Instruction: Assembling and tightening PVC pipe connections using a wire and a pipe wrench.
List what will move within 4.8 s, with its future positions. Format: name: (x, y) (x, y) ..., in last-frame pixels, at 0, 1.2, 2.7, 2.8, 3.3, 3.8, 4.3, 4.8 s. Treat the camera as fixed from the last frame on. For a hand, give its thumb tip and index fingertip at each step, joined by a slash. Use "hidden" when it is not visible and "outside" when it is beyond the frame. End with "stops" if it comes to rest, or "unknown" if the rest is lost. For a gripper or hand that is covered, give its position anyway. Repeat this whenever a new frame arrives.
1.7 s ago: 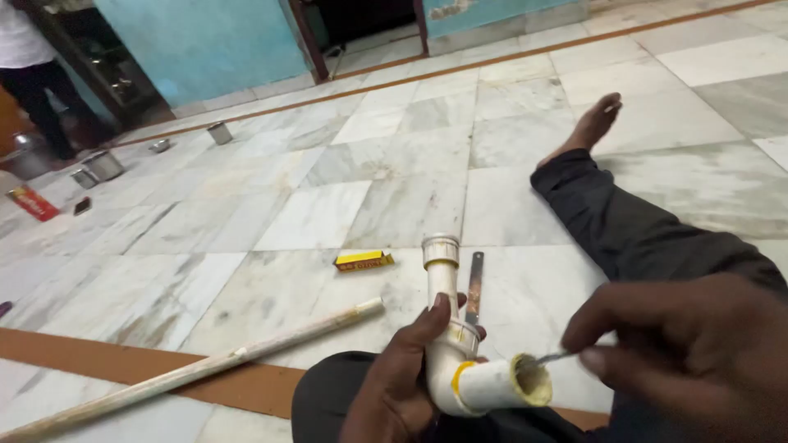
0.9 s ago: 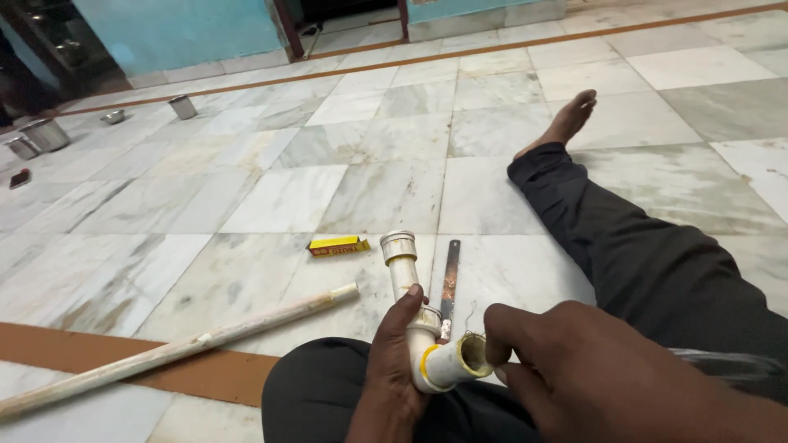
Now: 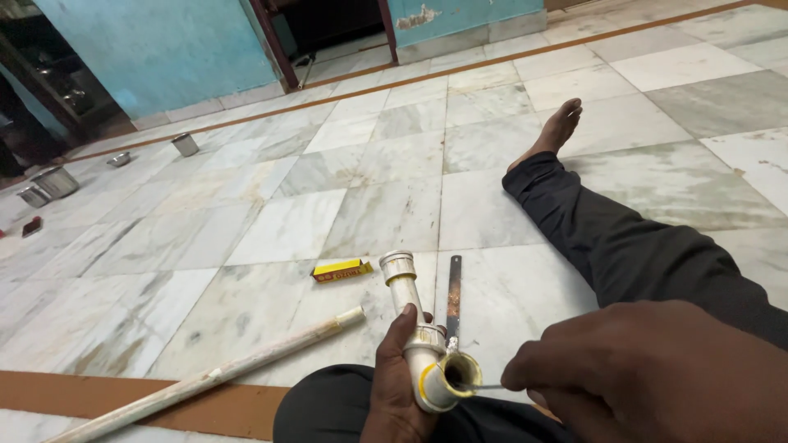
white PVC elbow pipe assembly with union: (422, 341) (493, 344) (492, 370) (479, 369) (480, 379) (478, 386) (484, 393) (486, 401)
coiled steel wire cable: (495, 388) (646, 252) (635, 322) (625, 330) (613, 368) (635, 382) (636, 417) (633, 418)
left hand: (406, 306)/(422, 315) (501, 386)/(501, 325) (498, 412)/(483, 370) (494, 409)/(480, 372) (491, 420)/(474, 372) (489, 431)/(477, 396) (495, 440)/(482, 393) outside/(478, 386)
right hand: (554, 401)/(527, 385) (719, 227)/(697, 225) (640, 313)/(659, 306) (634, 322)/(629, 308) (608, 346)/(608, 336) (605, 357)/(630, 361) (596, 372)/(603, 373) (589, 379)/(597, 384)

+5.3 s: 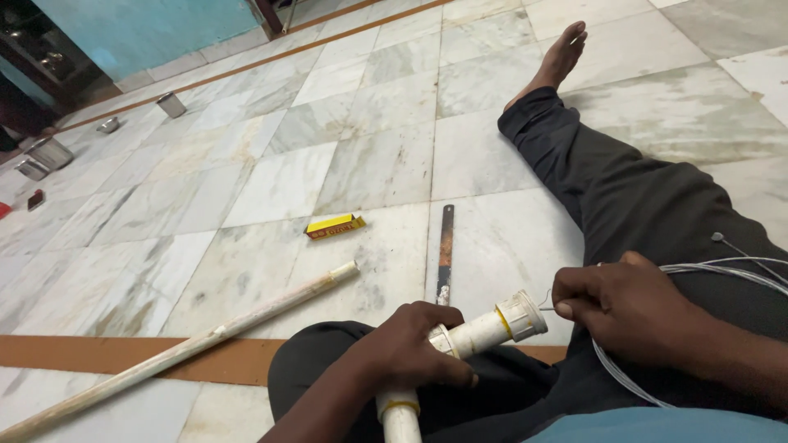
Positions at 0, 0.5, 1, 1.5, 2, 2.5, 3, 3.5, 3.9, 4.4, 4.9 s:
white PVC elbow pipe assembly with union: (463, 341) (458, 346) (460, 334) (463, 325) (460, 347) (447, 338) (320, 395) (250, 388) (255, 390) (261, 381) (289, 385)
coiled steel wire cable: (601, 353) (598, 354) (599, 350) (579, 321) (595, 331) (582, 330) (518, 377) (469, 388) (439, 393) (449, 393) (449, 388)
left hand: (466, 383)/(459, 335) (460, 389)/(455, 349) (464, 370)/(457, 339) (437, 292)/(465, 305) (446, 320)/(484, 320) (423, 301)/(460, 324) (192, 359)/(297, 344) (82, 369)/(201, 343) (234, 352)/(208, 350) (249, 357)/(225, 364) (274, 380)/(239, 380)
right hand: (558, 313)/(569, 316) (556, 322)/(563, 326) (549, 318)/(557, 320) (539, 295)/(544, 295) (551, 302)/(564, 302) (530, 303)/(537, 308) (463, 361)/(490, 365) (414, 377)/(422, 389) (393, 396)/(388, 411) (406, 395)/(402, 406) (401, 382)/(394, 393)

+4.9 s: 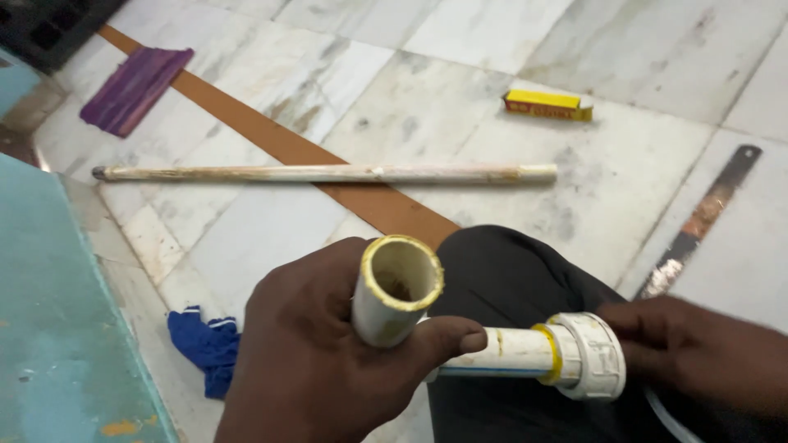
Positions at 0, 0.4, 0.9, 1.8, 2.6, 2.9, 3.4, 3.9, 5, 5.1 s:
white PVC elbow pipe assembly with union: (490, 357) (497, 335) (516, 346) (511, 347) (516, 342) (524, 345) (516, 339) (514, 337) (517, 344) (524, 355)
coiled steel wire cable: (661, 412) (649, 379) (673, 390) (699, 399) (716, 358) (763, 291) (711, 348) (773, 270) outside outside
left hand: (470, 337)/(416, 302) (476, 352)/(423, 325) (483, 356)/(435, 335) (496, 336)/(441, 317) (474, 317)/(446, 333) (477, 313)/(447, 329) (465, 309)/(439, 326) (461, 299)/(433, 319) (457, 295)/(441, 292) (463, 293)/(445, 290)
right hand: (584, 357)/(561, 356) (589, 325)/(585, 338) (609, 336)/(611, 352) (660, 347)/(674, 348) (712, 303)/(718, 301) (732, 297)/(733, 293) (674, 305)/(678, 294) (700, 293)/(677, 332) (720, 243)/(712, 273) (782, 241)/(763, 267)

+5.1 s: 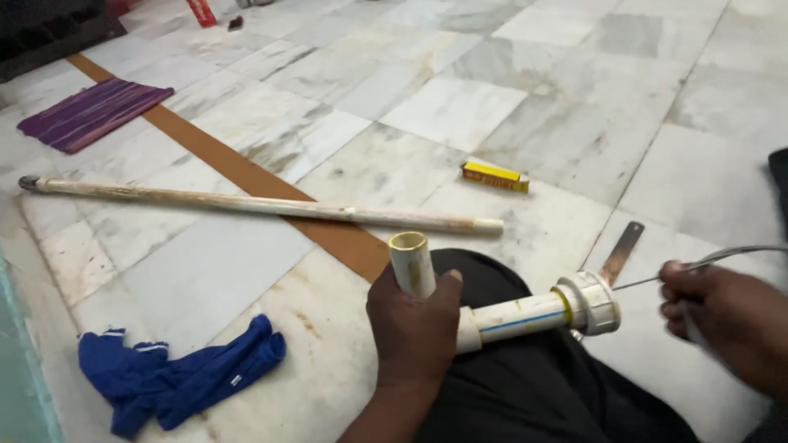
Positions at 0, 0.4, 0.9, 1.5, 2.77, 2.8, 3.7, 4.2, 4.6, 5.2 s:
coiled steel wire cable: (712, 256) (673, 231) (675, 261) (687, 227) (732, 291) (719, 276) (683, 228) (700, 238) (725, 230) (731, 257)
left hand: (448, 271)/(431, 274) (446, 268)/(428, 268) (448, 266)/(430, 258) (450, 262)/(428, 251) (453, 263)/(434, 250) (452, 261)/(433, 250) (445, 258)/(422, 244) stops
right hand: (658, 255)/(649, 276) (644, 266)/(642, 288) (650, 282)/(644, 300) (649, 263)/(637, 284) (688, 290)/(680, 307) (672, 283)/(669, 303) (645, 283)/(640, 292) (649, 277)/(642, 295) (649, 263)/(643, 284) (647, 266)/(648, 288)

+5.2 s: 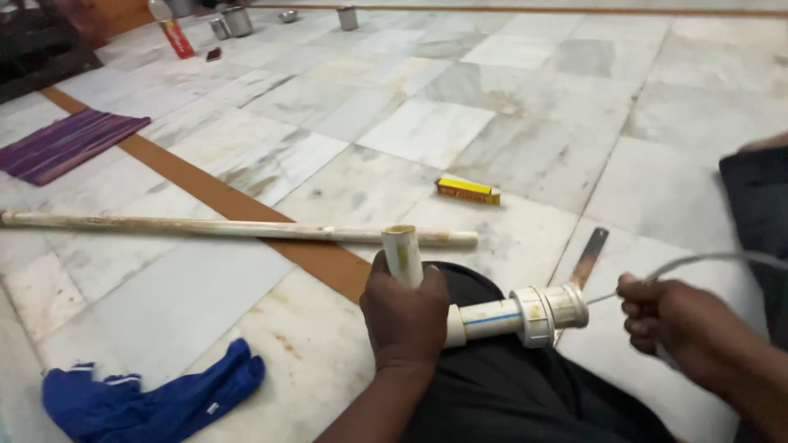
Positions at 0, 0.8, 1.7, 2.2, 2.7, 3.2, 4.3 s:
white PVC elbow pipe assembly with union: (478, 321) (475, 327) (477, 318) (474, 319) (530, 304) (639, 342) (641, 340)
coiled steel wire cable: (680, 262) (733, 213) (682, 244) (661, 257) outside outside outside
left hand: (421, 265)/(402, 256) (421, 278)/(389, 262) (419, 267)/(395, 256) (417, 266)/(396, 259) (480, 256)/(472, 264) (584, 294)/(573, 296) (587, 293)/(574, 294)
right hand: (609, 274)/(611, 294) (592, 282)/(598, 299) (602, 270)/(599, 289) (576, 291)/(571, 316) (735, 201)/(726, 226) outside outside

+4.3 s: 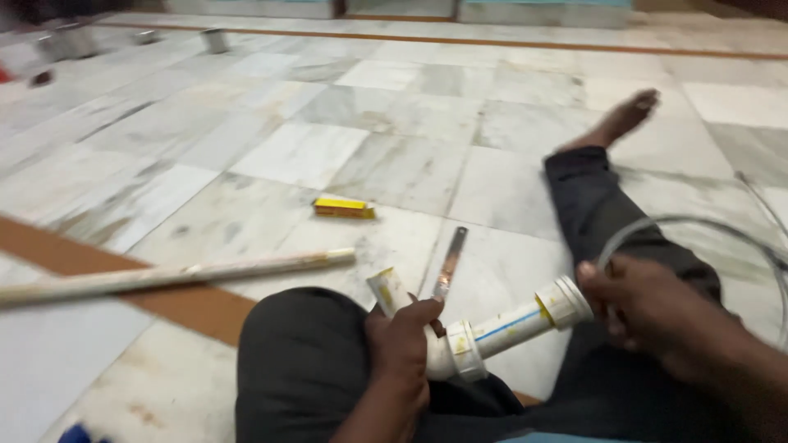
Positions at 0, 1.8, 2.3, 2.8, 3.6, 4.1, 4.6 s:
white PVC elbow pipe assembly with union: (483, 338) (481, 323) (478, 304) (485, 313) (501, 336) (508, 347) (506, 347)
coiled steel wire cable: (646, 223) hidden (676, 157) (648, 164) (624, 170) (600, 199) (577, 208)
left hand: (439, 304)/(430, 306) (446, 278)/(437, 284) (494, 308)/(471, 295) (498, 324)/(480, 295) (496, 360)/(482, 328) (506, 342)/(485, 337) (505, 338)/(485, 336)

